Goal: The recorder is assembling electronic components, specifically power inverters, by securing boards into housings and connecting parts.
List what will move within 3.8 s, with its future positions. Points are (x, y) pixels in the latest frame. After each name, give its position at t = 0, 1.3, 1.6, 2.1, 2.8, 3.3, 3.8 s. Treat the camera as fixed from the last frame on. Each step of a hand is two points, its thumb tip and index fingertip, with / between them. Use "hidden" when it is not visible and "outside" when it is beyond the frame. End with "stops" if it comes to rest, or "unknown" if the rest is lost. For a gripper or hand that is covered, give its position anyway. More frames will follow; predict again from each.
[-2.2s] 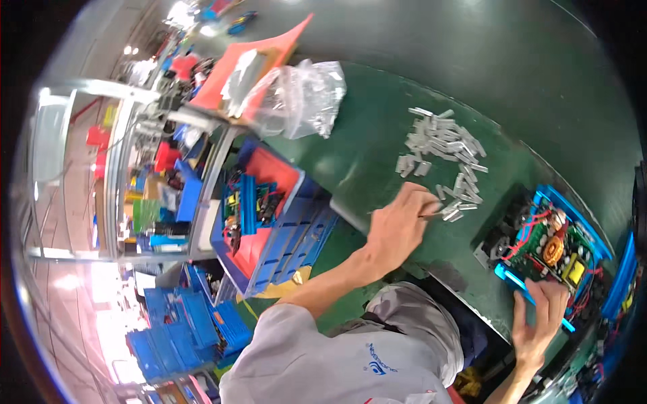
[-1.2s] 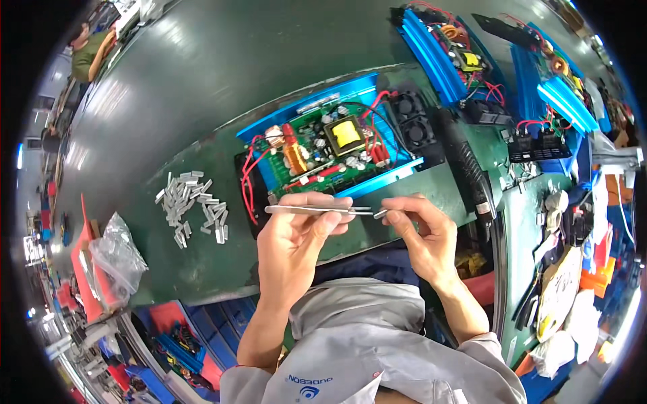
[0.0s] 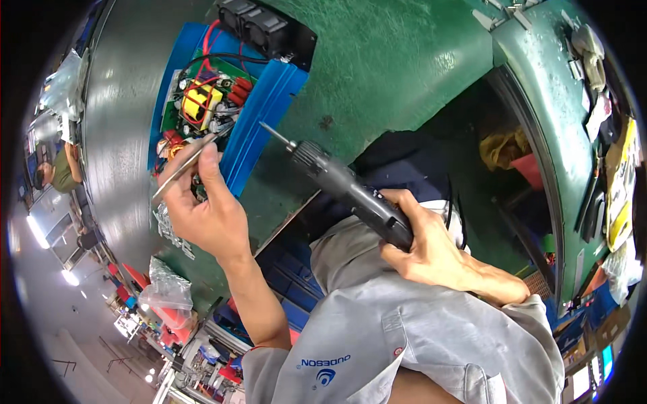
black electric screwdriver: (349, 192) (395, 216) (392, 216) (387, 209) (381, 208) (393, 205) (419, 172)
metal tweezers: (184, 168) (238, 201) (244, 197) hidden hidden (292, 190) (183, 244)
left hand: (203, 149)/(190, 146) (260, 173)/(236, 167) (266, 174)/(240, 165) (230, 201)/(220, 170) (270, 175)/(264, 140) (274, 174)/(271, 140) (198, 232)/(188, 226)
right hand: (388, 248)/(378, 201) (437, 208)/(394, 258) (441, 212)/(388, 258) (398, 261)/(397, 237) (430, 225)/(399, 228) (431, 194)/(384, 228) (462, 183)/(432, 191)

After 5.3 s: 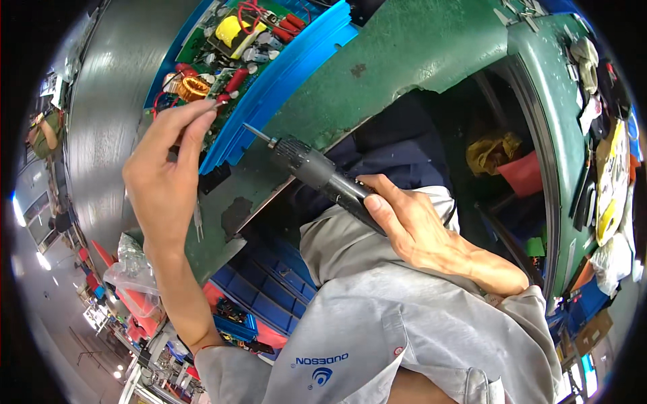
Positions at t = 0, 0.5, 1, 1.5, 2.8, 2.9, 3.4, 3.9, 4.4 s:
black electric screwdriver: (329, 182) (322, 180) (328, 194) (341, 207) (404, 173) (398, 169) (353, 167) (337, 170) (349, 185)
small metal clamp bar: (219, 103) (223, 115) (225, 115) (240, 121) hidden hidden hidden hidden hidden
left hand: (201, 120)/(200, 109) (202, 123)/(205, 112) (210, 124)/(213, 113) (221, 139)/(222, 127) (155, 203)/(146, 195) (166, 199)/(159, 192) (118, 185)/(127, 181) (203, 103)/(205, 86) (226, 103)/(221, 95)
right hand: (368, 199)/(359, 184) (363, 197)/(353, 185) (381, 182)/(342, 217) (380, 200)/(350, 232) (431, 181)/(408, 190) (425, 180)/(404, 183) (396, 188)/(378, 171) (382, 180)/(363, 170) (386, 167)/(352, 207)

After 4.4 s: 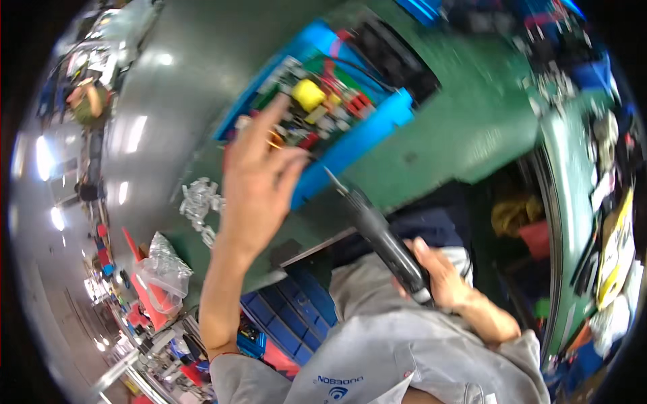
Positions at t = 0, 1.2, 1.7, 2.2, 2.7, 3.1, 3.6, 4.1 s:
black electric screwdriver: (387, 245) (417, 237) (427, 229) (407, 231) (389, 227) (384, 227) (404, 236) (417, 233)
small metal clamp bar: hidden hidden (214, 228) (241, 195) (297, 136) (321, 137) hidden hidden
left hand: (301, 161)/(298, 154) (323, 186)/(326, 162) (219, 233)/(211, 232) (202, 238)/(201, 235) (275, 148)/(276, 138) (307, 141)/(309, 131) (317, 152)/(317, 144) (320, 177)/(336, 152)
right hand: (420, 237)/(386, 263) (442, 234)/(402, 259) (454, 234)/(432, 243) (438, 248)/(417, 240) (426, 241)/(405, 233) (424, 238)/(397, 238) (437, 221)/(393, 253) (447, 221)/(403, 253)

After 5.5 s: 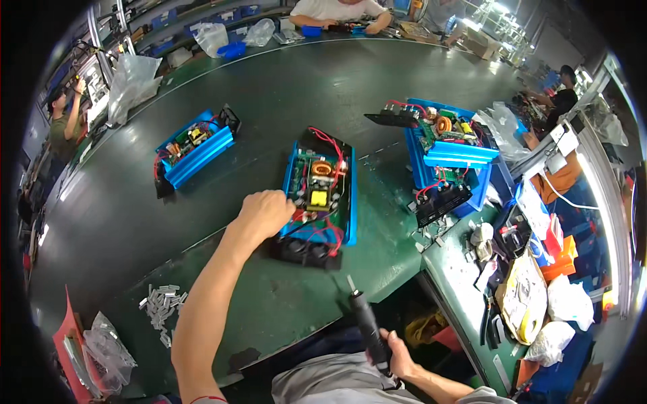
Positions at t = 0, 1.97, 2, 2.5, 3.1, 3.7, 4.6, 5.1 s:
blue power inverter with open housing: (319, 194) (288, 286) (289, 283) (310, 248) (287, 256) stops
black electric screwdriver: (369, 331) hidden hidden hidden (375, 234) stops
metal tweezers: (210, 345) (210, 345) (210, 345) (210, 345) (205, 351) (194, 350) (258, 306) (264, 305)
small metal clamp bar: hidden hidden hidden hidden hidden (219, 326) (284, 294) (288, 290)
left hand: (287, 204)/(273, 208) (267, 339)/(258, 328) (268, 337)/(259, 327) (249, 335)/(237, 328) (212, 361)/(202, 356) (196, 349)/(199, 341) (271, 305)/(265, 302) (277, 300)/(274, 297)
right hand: (391, 330)/(364, 343) (371, 262)/(377, 240) (368, 258)/(373, 237) (367, 242)/(365, 226) (187, 327)/(181, 321) (220, 323)/(211, 319) (388, 247)/(394, 227) (452, 268)/(463, 229)

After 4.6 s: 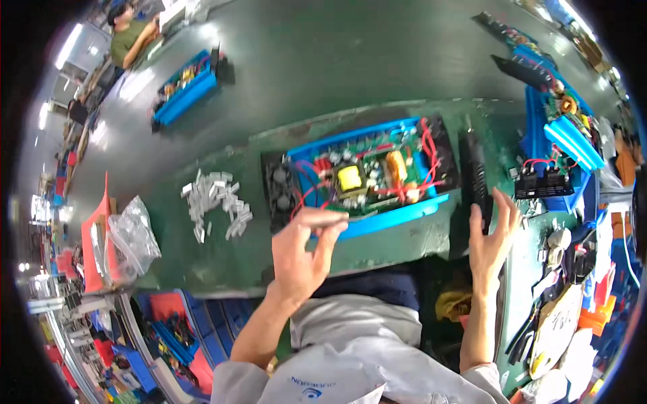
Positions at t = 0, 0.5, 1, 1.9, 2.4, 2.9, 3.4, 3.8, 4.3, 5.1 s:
black electric screwdriver: (475, 180) (475, 180) (475, 180) (471, 181) (428, 281) (383, 286) (385, 281) (386, 290) (396, 291) (399, 300)
metal tweezers: (321, 222) (330, 224) (325, 222) (342, 220) (340, 216) (314, 209) (313, 207) (336, 220) (344, 217) (339, 228)
small metal clamp bar: (356, 217) (361, 215) (351, 218) (365, 215) (353, 211) (340, 206) (337, 203) (362, 216) (369, 214) (364, 219)
left hand: (337, 226)/(331, 219) (344, 221)/(342, 217) (334, 222)/(333, 218) (346, 221)/(344, 217) (343, 216)/(340, 215) (326, 208)/(323, 199) (325, 205)/(322, 199) (339, 220)/(339, 216) (352, 220)/(351, 213) (347, 231)/(347, 221)
right hand: (477, 209)/(492, 190) (549, 267)/(574, 229) (579, 321)/(602, 294) (463, 215)/(486, 191) (407, 318)/(416, 301) (394, 316)/(393, 301) (399, 308)/(394, 293) (410, 301)/(382, 305) (420, 302)/(389, 311) (427, 307)/(380, 325)

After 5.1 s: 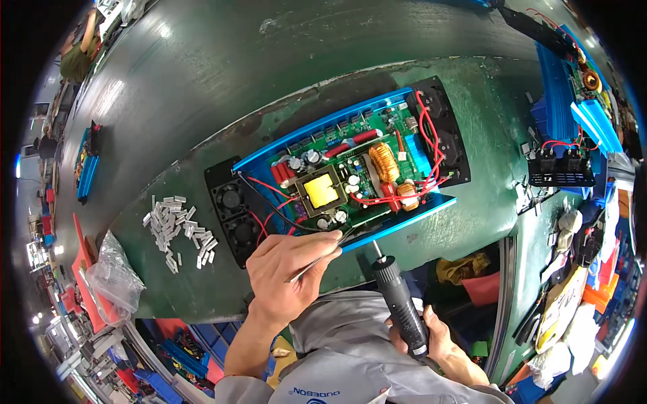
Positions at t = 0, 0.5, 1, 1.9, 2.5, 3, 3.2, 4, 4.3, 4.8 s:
blue power inverter with open housing: (346, 177) (346, 177) (346, 177) (344, 173) (343, 174) (361, 158) stops
black electric screwdriver: (400, 303) (391, 302) (390, 283) (394, 294) (393, 301) (418, 284) (407, 266) (465, 211) (494, 176) hidden
metal tweezers: (315, 260) (315, 258) (305, 267) (292, 281) (358, 270) hidden hidden hidden hidden hidden
left hand: (328, 248)/(326, 243) (326, 248)/(323, 247) (284, 262)/(286, 262) (306, 260)/(295, 252) (348, 256)/(351, 230) (367, 248)/(365, 231) (357, 244)/(350, 229) (281, 256)/(274, 262) (162, 282)/(175, 300) (156, 295)/(159, 298)
right hand: (432, 305)/(382, 324) (418, 316)/(381, 319) (397, 323)/(390, 323) (392, 327)/(379, 312) (394, 331)/(382, 316) (435, 290)/(408, 306) (428, 292)/(408, 321) (497, 249)/(511, 236) (493, 225)/(508, 199) (332, 186)/(297, 169)

